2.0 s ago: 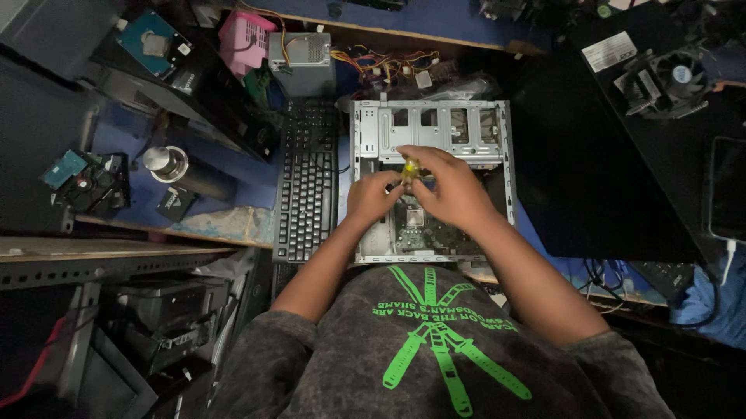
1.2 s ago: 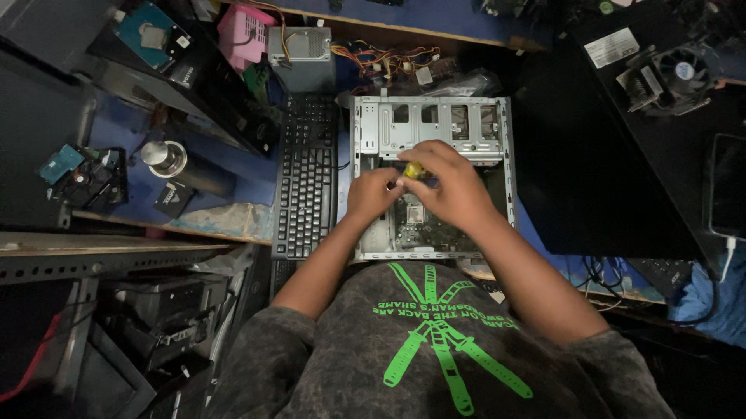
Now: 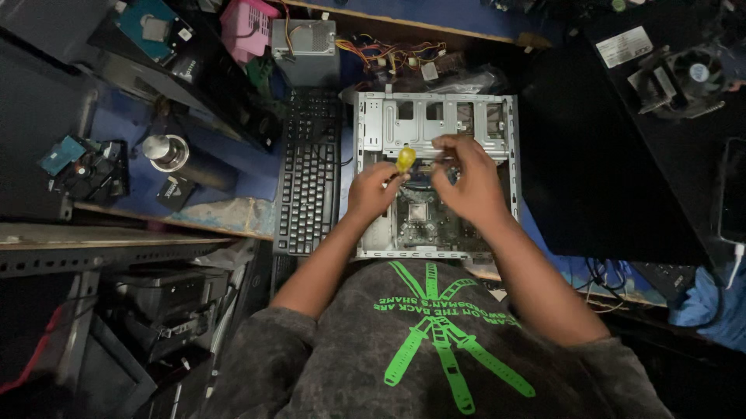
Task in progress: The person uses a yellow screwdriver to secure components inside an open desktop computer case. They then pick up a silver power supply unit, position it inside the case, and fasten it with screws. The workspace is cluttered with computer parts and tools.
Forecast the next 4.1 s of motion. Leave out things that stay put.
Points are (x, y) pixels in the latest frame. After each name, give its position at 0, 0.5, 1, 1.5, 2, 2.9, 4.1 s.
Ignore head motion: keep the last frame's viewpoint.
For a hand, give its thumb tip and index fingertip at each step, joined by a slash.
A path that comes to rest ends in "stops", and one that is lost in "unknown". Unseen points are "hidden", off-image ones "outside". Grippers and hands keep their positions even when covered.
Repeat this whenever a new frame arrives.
yellow screwdriver: (404, 162) (380, 132) (379, 130) (377, 128) stops
left hand: (406, 178)/(400, 171) (392, 161)/(390, 150) stops
right hand: (440, 169)/(440, 143) (408, 200)/(409, 195) (405, 192)/(404, 193) (403, 194)/(404, 191) (403, 200)/(405, 199) (398, 200)/(395, 198) (410, 200)/(410, 198)

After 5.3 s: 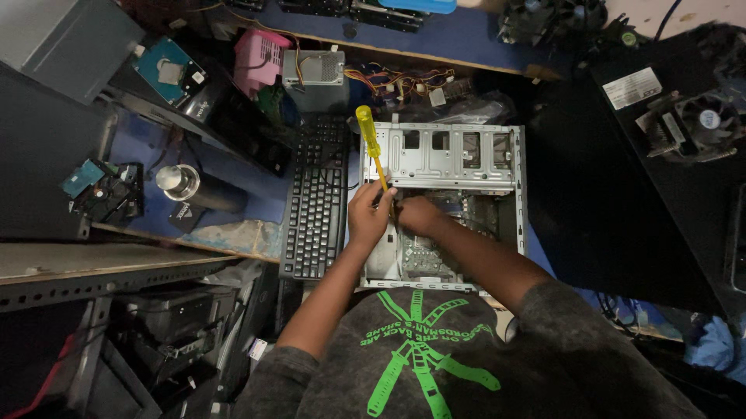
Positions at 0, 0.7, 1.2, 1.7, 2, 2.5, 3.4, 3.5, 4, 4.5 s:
yellow screwdriver: (374, 152) (372, 153) (371, 153) (366, 155) (353, 168) (303, 192) (351, 216) stops
left hand: (393, 191)/(388, 175) (391, 191)/(386, 175) (390, 191)/(385, 176) (387, 192)/(382, 178) (383, 191)/(379, 188) (346, 199)/(344, 190) (396, 236)/(398, 226) (395, 234)/(396, 226) (396, 232)/(397, 222) (396, 229)/(398, 220)
right hand: (401, 221)/(398, 218) (414, 215)/(409, 205) (414, 222)/(413, 219) (409, 219)/(412, 217) (444, 232)/(442, 223) (483, 263)/(481, 255) (513, 281)/(508, 272) (512, 280)/(507, 271) (508, 274)/(502, 263) (507, 275)/(502, 264)

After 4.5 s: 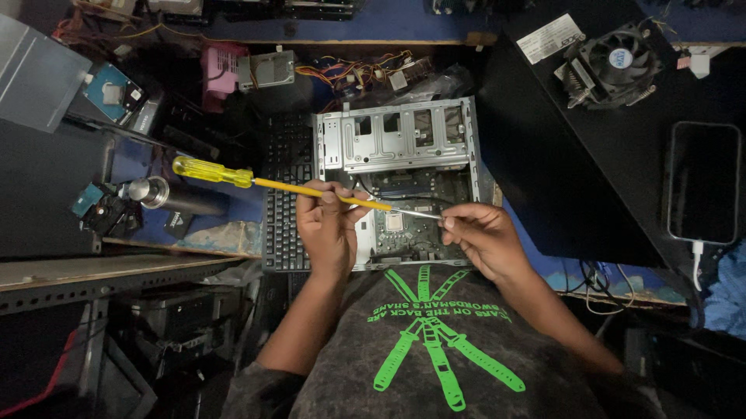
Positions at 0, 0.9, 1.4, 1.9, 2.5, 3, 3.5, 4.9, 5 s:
yellow screwdriver: (287, 187) (280, 200) (274, 203) (274, 196) (298, 208) (313, 196) (320, 193) (384, 171) (385, 171)
left hand: (329, 193)/(331, 186) (341, 206)/(338, 196) (349, 210)/(347, 203) (359, 209)/(354, 203) (370, 214)/(372, 211) (371, 202)/(372, 196) (370, 196)/(371, 191) (384, 195)/(387, 181) (384, 194)/(387, 181)
right hand: (452, 224)/(446, 215) (451, 221)/(447, 213) (450, 221)/(444, 213) (440, 221)/(437, 212) (431, 224)/(427, 215) (426, 212)/(423, 202) (438, 194)/(432, 187) (379, 189)/(369, 157) (379, 189)/(370, 157)

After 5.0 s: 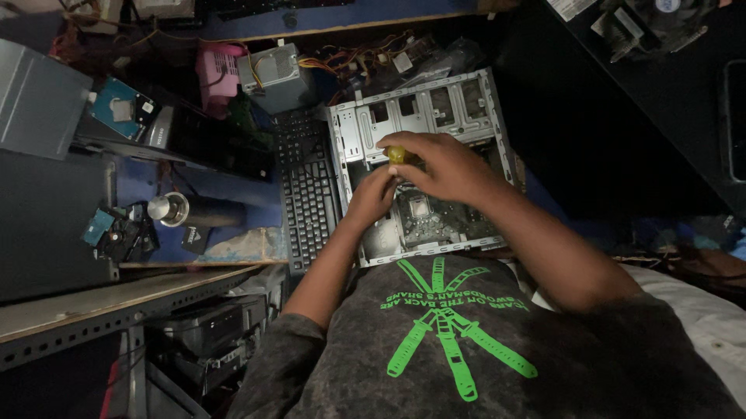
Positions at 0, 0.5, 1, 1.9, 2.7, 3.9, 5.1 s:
yellow screwdriver: (395, 156) (387, 155) (384, 152) (376, 148) (372, 144) (399, 147) (408, 152)
left hand: (398, 181)/(399, 168) (390, 180)/(391, 169) (385, 175)/(386, 168) (379, 170)/(373, 168) (377, 167)/(378, 166) (400, 177)/(401, 166) (400, 178)/(398, 168)
right hand: (392, 172)/(378, 142) (389, 170)/(377, 140) (391, 168)/(376, 138) (385, 170)/(372, 138) (376, 166)/(365, 134) (392, 162)/(383, 132) (393, 168)/(406, 144)

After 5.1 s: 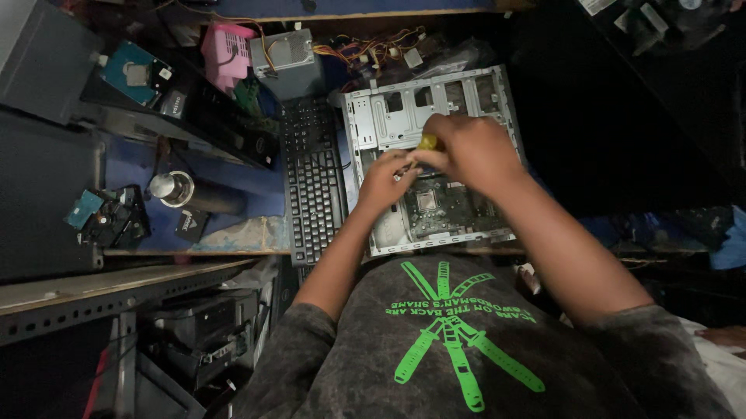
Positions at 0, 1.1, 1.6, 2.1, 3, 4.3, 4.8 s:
yellow screwdriver: (427, 144) hidden (420, 137) (418, 146) (426, 159) (493, 211) (483, 210)
left hand: (414, 170)/(413, 160) (409, 170)/(413, 161) (408, 170)/(410, 159) (409, 172)/(413, 158) (411, 176)/(416, 163) (420, 192)/(426, 181) (409, 198)/(413, 186)
right hand: (415, 159)/(429, 135) (406, 155)/(417, 143) (420, 159)/(414, 144) (421, 160)/(414, 141) (451, 173)/(431, 150) (523, 227)/(529, 213) (509, 226)/(517, 213)

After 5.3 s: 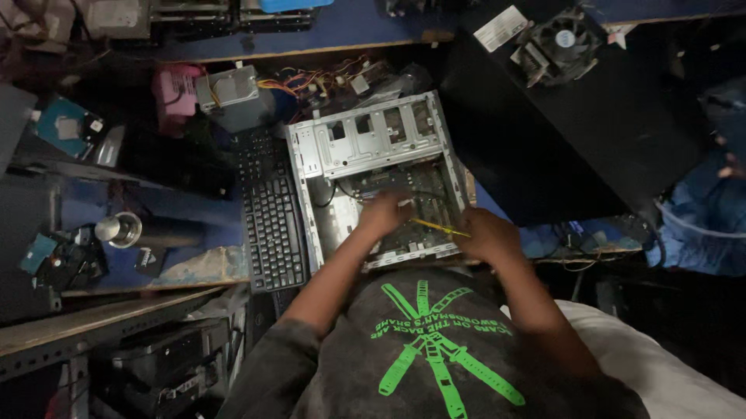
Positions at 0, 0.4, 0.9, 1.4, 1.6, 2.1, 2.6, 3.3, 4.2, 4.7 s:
yellow screwdriver: (445, 229) (438, 229) (436, 229) (436, 230) (435, 230) (436, 230) (439, 231) (437, 230) (444, 229) (419, 216)
left hand: (410, 211)/(406, 197) (429, 168)/(430, 163) (428, 157)/(435, 164) (424, 159)/(432, 166) (425, 159)/(432, 165) (429, 170)/(429, 174) (423, 177)/(425, 174) (432, 162)/(438, 162) (423, 225)/(424, 203) (386, 219)/(384, 213)
right hand: (455, 240)/(466, 228) (444, 241)/(462, 230) (441, 243)/(460, 233) (442, 243)/(459, 235) (441, 246)/(460, 237) (445, 246)/(464, 237) (445, 245)/(465, 238) (446, 243)/(463, 233) (452, 236)/(461, 227) (439, 233)/(439, 206)

